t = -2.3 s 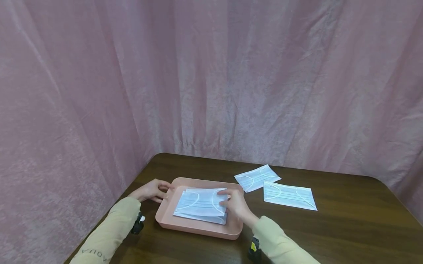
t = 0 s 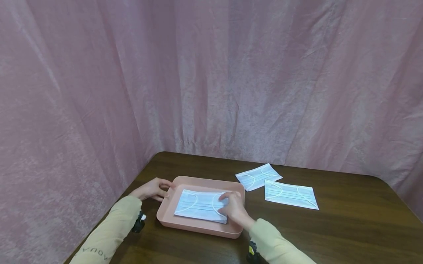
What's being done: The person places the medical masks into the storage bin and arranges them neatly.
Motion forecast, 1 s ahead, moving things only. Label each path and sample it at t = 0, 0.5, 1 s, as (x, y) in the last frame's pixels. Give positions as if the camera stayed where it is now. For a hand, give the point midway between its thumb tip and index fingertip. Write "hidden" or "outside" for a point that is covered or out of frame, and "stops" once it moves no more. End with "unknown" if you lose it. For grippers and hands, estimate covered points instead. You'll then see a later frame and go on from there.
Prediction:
right hand: (217, 205) (219, 205) (228, 187)

